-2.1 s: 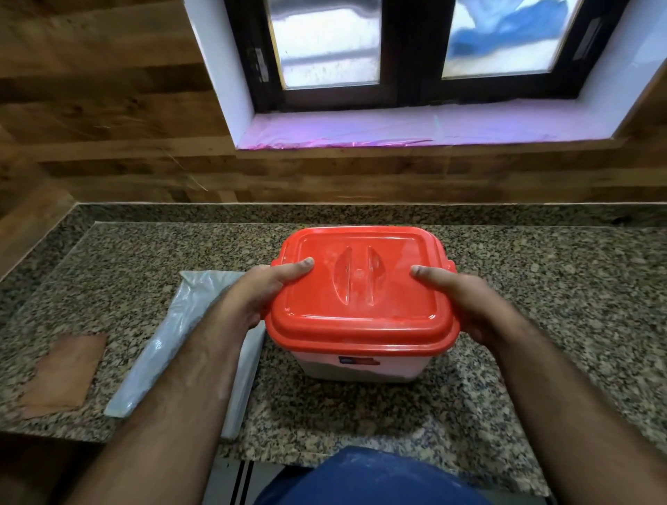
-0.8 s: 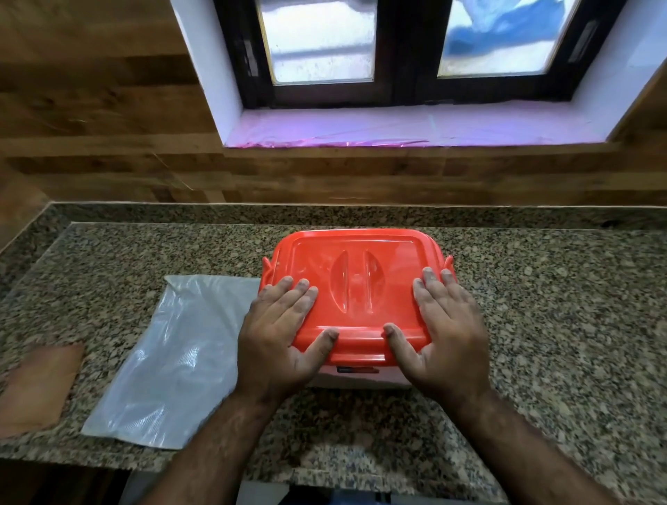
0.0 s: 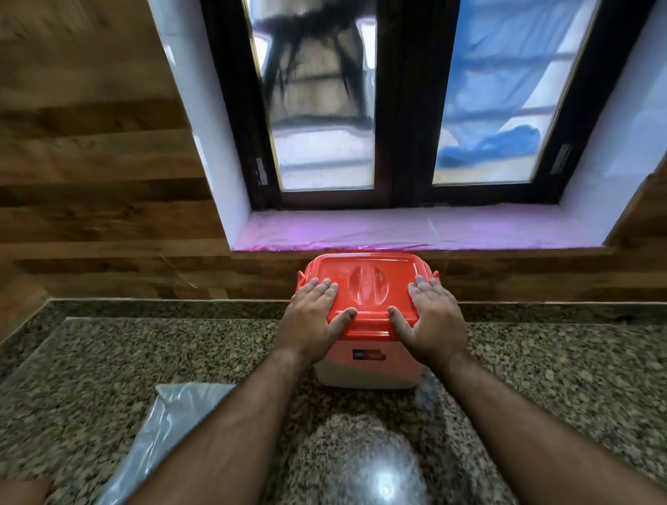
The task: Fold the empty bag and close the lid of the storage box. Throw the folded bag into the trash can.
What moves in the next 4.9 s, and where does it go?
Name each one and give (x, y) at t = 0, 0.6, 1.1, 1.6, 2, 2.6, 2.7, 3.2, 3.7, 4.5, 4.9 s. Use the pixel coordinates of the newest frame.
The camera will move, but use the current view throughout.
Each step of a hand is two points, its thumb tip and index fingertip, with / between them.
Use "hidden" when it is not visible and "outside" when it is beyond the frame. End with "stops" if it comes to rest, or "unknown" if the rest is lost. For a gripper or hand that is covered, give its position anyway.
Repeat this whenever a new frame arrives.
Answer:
white woven plastic bag: (167, 432) (167, 432) (201, 486) (217, 494) (217, 483) outside outside outside (186, 420) (138, 473) outside
left hand: (353, 306)/(332, 283) (319, 365)/(288, 319) (149, 474)/(139, 453) (123, 487)/(124, 480) (125, 487)/(122, 473) (104, 470)/(121, 466) (128, 459)/(148, 444) (169, 494)/(173, 483) (130, 415)/(150, 401) outside/(70, 499) outside
right hand: (392, 308)/(415, 290) (353, 367)/(388, 313) (221, 497)/(234, 479) (246, 488)/(246, 475) (247, 489)/(242, 467) (256, 480)/(251, 477) (255, 479)/(252, 476) (248, 458)/(234, 449) (188, 432)/(195, 407) (140, 426)/(132, 466) outside

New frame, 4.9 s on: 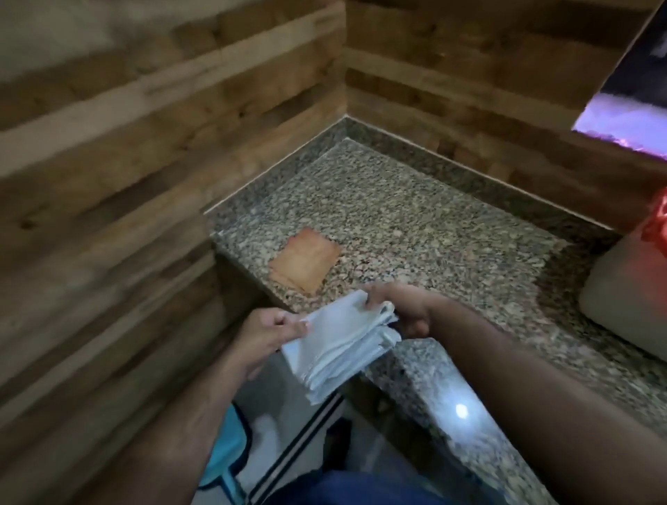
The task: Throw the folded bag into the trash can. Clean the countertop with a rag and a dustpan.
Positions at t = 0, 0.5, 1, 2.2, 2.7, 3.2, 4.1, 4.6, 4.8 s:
white woven plastic bag: (339, 344) (230, 419) (102, 483) (189, 431) (209, 431) (226, 430) stops
blue plastic dustpan: (224, 446) (224, 446) (224, 446) (254, 386) (281, 392) (244, 392) (287, 323) (450, 326) (483, 320)
left hand: (316, 327)/(300, 335) (202, 435)/(198, 420) (77, 502)/(75, 502) (181, 452)/(182, 443) unknown
right hand: (364, 312)/(354, 315) (234, 395)/(202, 361) (154, 433)/(173, 413) (260, 420)/(268, 418) (290, 425)/(297, 423) (253, 429)/(261, 423) (293, 366)/(290, 394) (453, 366)/(439, 389) (485, 357)/(465, 380)

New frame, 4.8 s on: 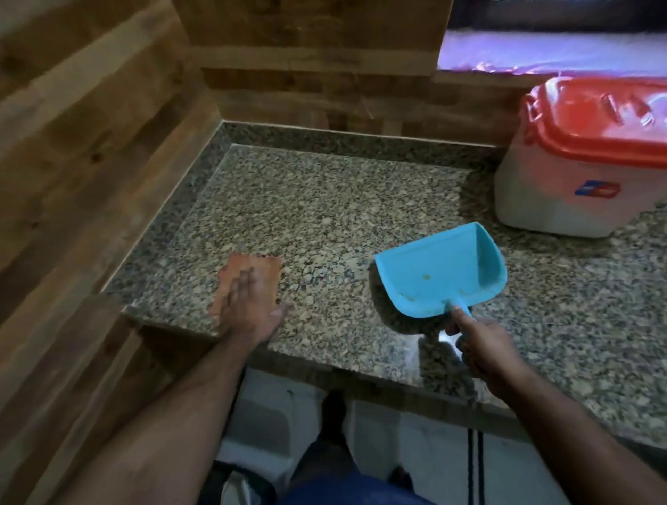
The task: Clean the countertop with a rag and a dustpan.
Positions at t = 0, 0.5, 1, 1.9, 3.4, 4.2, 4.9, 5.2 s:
orange rag: (248, 283) (311, 218) (448, 230) (487, 332) (538, 391) (596, 411) (650, 413) (495, 351)
blue plastic dustpan: (441, 271) (508, 235) (579, 295) (651, 481) (546, 476) (569, 485) outside (608, 497)
left hand: (288, 303)/(249, 272) (328, 222)/(319, 206) (461, 245)/(465, 227) (534, 337)/(498, 309) (537, 394)/(563, 399) (579, 389)/(592, 402) (632, 382)/(650, 371) (490, 369)/(499, 351)
right hand: (456, 303)/(448, 330) (511, 265)/(494, 295) (578, 329)/(553, 352) outside outside outside outside outside

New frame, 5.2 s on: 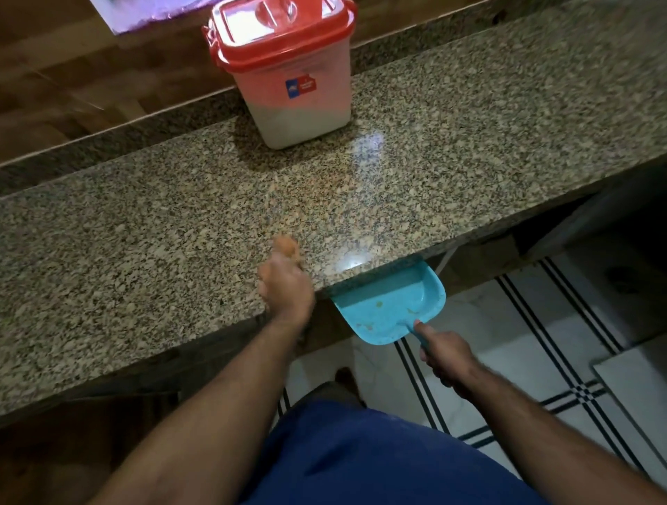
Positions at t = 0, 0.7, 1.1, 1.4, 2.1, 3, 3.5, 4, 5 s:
orange rag: (287, 252) (397, 204) (422, 192) (444, 222) (403, 316) outside outside outside outside
blue plastic dustpan: (391, 303) (419, 294) (423, 298) (435, 299) (413, 317) outside outside outside outside
left hand: (285, 267)/(288, 251) (403, 217)/(415, 216) (410, 171)/(422, 170) (435, 232)/(435, 235) (380, 307)/(380, 313) outside outside outside outside
right hand: (415, 319)/(420, 352) (442, 300)/(451, 335) (469, 295)/(486, 329) (478, 293)/(496, 323) (444, 318)/(471, 341) outside outside outside outside

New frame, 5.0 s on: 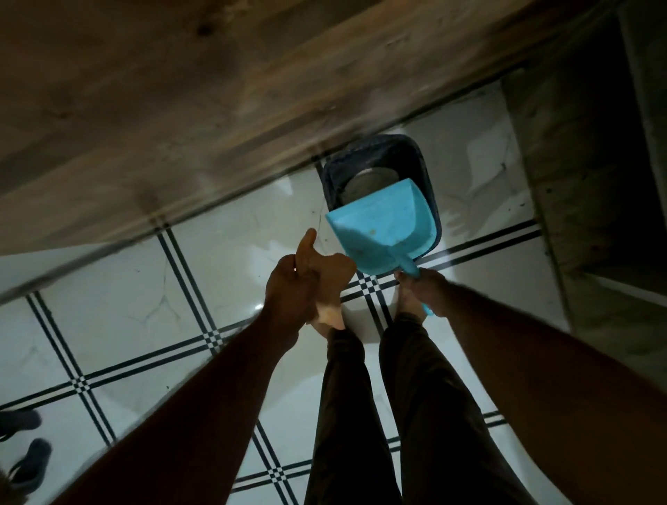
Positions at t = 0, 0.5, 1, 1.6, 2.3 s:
orange rag: (325, 279) (331, 271) (340, 258) outside hidden
right hand: (392, 275)/(399, 282) (388, 271)/(403, 270) (412, 251)/(412, 279) unknown

